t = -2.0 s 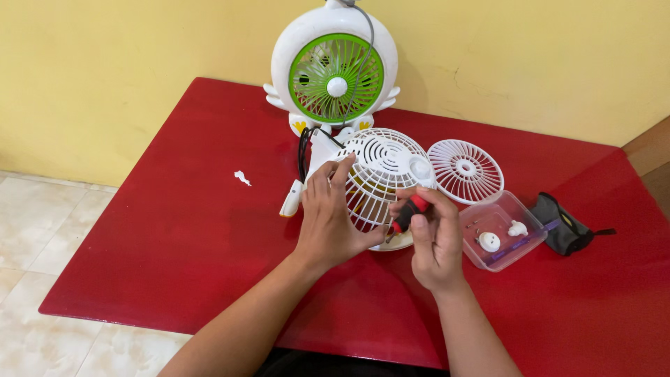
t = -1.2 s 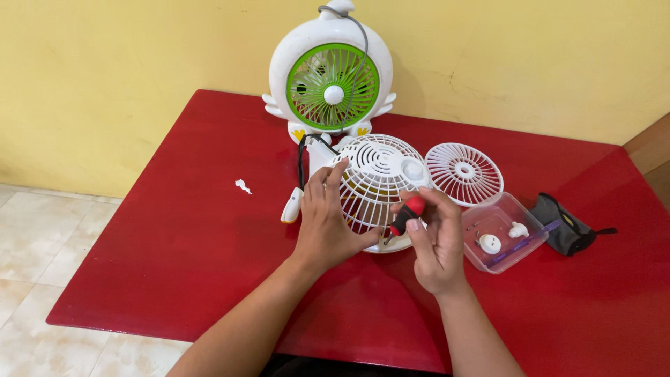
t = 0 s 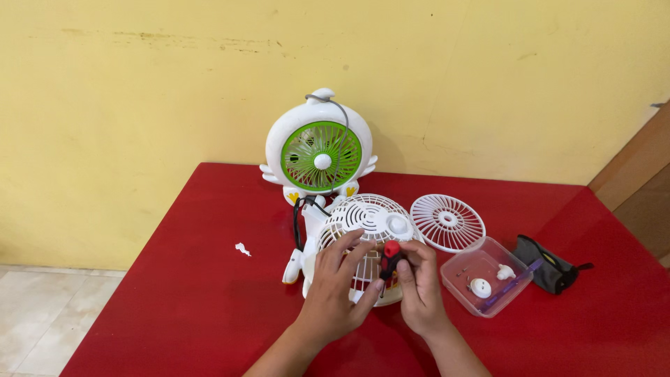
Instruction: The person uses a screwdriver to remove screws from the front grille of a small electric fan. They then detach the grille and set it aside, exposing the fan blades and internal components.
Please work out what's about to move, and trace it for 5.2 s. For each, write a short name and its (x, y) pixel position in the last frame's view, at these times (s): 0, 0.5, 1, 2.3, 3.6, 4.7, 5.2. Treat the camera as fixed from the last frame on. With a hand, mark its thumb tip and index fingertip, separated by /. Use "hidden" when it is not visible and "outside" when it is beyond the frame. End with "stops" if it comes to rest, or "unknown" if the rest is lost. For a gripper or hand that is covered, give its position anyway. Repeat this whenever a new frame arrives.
red and black screwdriver: (387, 263) (385, 267) (390, 257) (395, 266) (389, 264) (462, 255) (431, 270)
left hand: (378, 284)/(369, 242) (380, 296)/(380, 242) (378, 295)/(386, 258) (370, 294)/(356, 236) (367, 293)/(354, 241) (362, 292)/(354, 241) (361, 291)/(352, 240)
right hand: (402, 263)/(402, 244) (378, 280)/(399, 251) (391, 268)/(401, 237) (391, 270)/(402, 242) (385, 276)/(399, 245) (455, 255)/(457, 234) (404, 270)/(418, 267)

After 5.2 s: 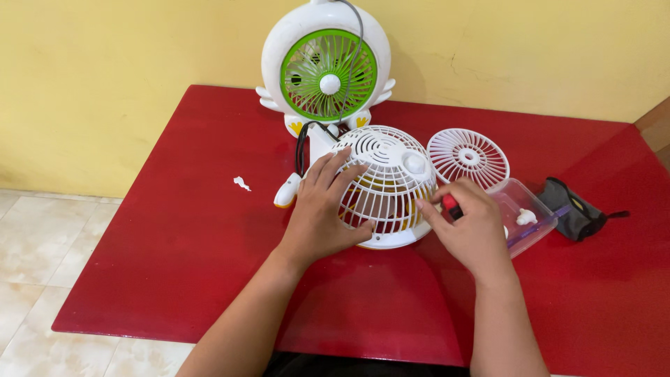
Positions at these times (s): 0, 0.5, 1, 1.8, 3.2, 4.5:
red and black screwdriver: (451, 206) (413, 230) (418, 219) (463, 206) (449, 212) (438, 196)
white fan body with blades: (373, 185) (372, 180) (373, 174) (364, 181) (363, 196) (368, 199)
left hand: (369, 225)/(362, 168) (373, 219)/(358, 162) (372, 229)/(361, 155) (366, 235)/(396, 191) (384, 222)/(375, 175) (389, 214)/(380, 173)
right hand: (420, 204)/(436, 202) (394, 228)/(408, 229) (403, 211)/(411, 206) (441, 190)/(443, 188) (472, 200)/(443, 210) (459, 185)/(438, 176)

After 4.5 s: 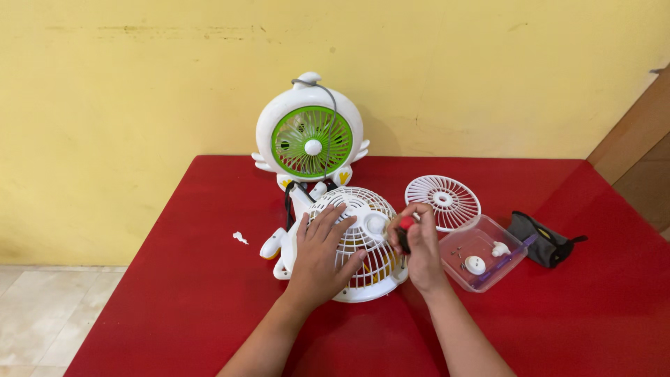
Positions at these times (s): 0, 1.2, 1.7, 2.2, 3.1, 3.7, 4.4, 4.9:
red and black screwdriver: (403, 236) (410, 234) (408, 232) (438, 230) (438, 232) (411, 253) stops
white fan body with blades: (344, 242) (342, 243) (342, 242) (343, 241) (346, 242) (344, 241) (339, 235) (329, 219)
yellow fan front frame: hidden hidden hidden hidden hidden hidden (347, 288) (344, 263)
left hand: (363, 254)/(353, 220) (362, 255)/(352, 220) (362, 255)/(351, 220) (360, 254)/(350, 220) (365, 272)/(335, 209) (342, 275)/(307, 200) (339, 252)/(301, 195) (310, 227)/(270, 190)
right hand: (417, 225)/(402, 219) (401, 230)/(410, 221) (411, 230)/(409, 213) (473, 221)/(439, 209) (419, 221)/(423, 217) (395, 254)/(397, 228) (389, 240)/(395, 224) (392, 233)/(400, 224)

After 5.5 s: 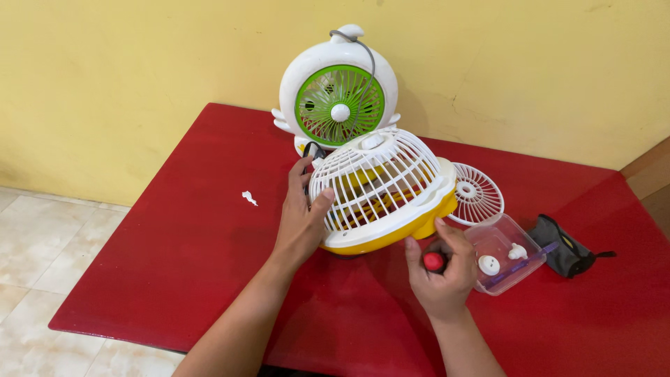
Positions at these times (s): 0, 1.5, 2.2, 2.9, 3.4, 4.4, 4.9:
red and black screwdriver: (435, 262) (455, 244) (479, 247) (502, 249) (489, 246) (472, 234) (489, 224)
white fan body with blades: (377, 188) (301, 155) (309, 179) (388, 270) (389, 262) stops
yellow fan front frame: (393, 228) (390, 205) (497, 187) (442, 185) (430, 166) (268, 186) (273, 191)
left hand: (329, 188)/(307, 157) (299, 173)/(259, 135) (249, 158)/(256, 147) (342, 214)/(348, 191) (348, 202)/(346, 169) (234, 238)/(230, 225) (273, 226)/(270, 214)
right hand: (406, 237)/(441, 222) (439, 230)/(473, 189) (597, 247)/(591, 210) (533, 219)/(526, 192) (511, 216)/(503, 188) (461, 224)/(452, 207) (494, 228)/(500, 212)

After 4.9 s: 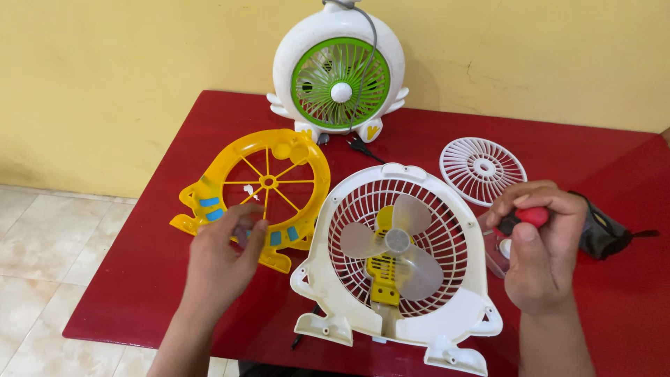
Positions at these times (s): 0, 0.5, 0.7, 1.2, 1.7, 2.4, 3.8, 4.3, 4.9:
red and black screwdriver: (515, 221) (422, 168) (431, 164) (422, 170) (412, 171) (410, 169) (405, 170) (418, 164) (411, 168)
white fan body with blades: (397, 258) (406, 254) (404, 249) (404, 248) (400, 250) (399, 254) (394, 244) stops
left hand: (268, 224)/(265, 210) (400, 255)/(412, 236) (390, 251)/(403, 230) (382, 239)/(408, 226) (378, 215)/(392, 208) (384, 181)/(397, 167) (406, 198)/(414, 130) (388, 192)/(409, 124) (390, 189)/(411, 130)
right hand: (522, 228)/(528, 205) (416, 165)/(429, 149) (429, 153)/(443, 141) (414, 164)/(427, 152) (399, 180)/(406, 157) (411, 175)/(415, 151) (413, 175)/(415, 152) (421, 159)/(432, 140) (415, 162)/(427, 143)

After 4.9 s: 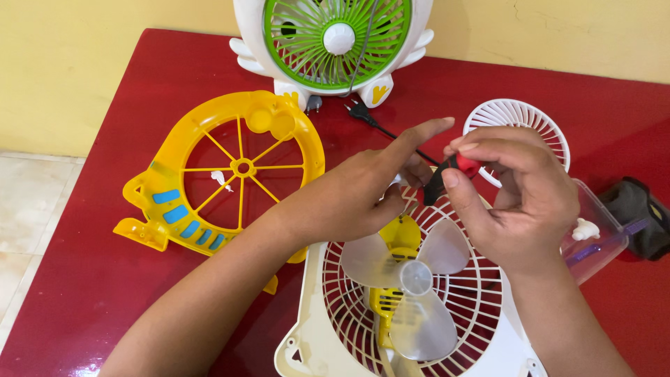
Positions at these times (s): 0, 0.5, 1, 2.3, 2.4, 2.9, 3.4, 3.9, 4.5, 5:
red and black screwdriver: (443, 180) (440, 181) (441, 181) (436, 187) (436, 188) (437, 191) (430, 199) (431, 193) (431, 190) (434, 187)
left hand: (404, 199)/(444, 118) (398, 199)/(445, 121) (427, 212)/(440, 166) (421, 217)/(420, 193) (421, 217)/(421, 195) (421, 219)/(423, 197) (422, 226)/(430, 196) (429, 228)/(419, 192) (387, 185)/(410, 163) (389, 184)/(406, 163)
right hand: (448, 169)/(473, 145) (447, 173)/(473, 146) (446, 180)/(473, 152) (439, 194)/(472, 158) (440, 195)/(471, 159) (435, 195)/(464, 163) (429, 196)/(456, 186) (441, 184)/(458, 177) (433, 190)/(478, 199) (423, 194)/(456, 182)

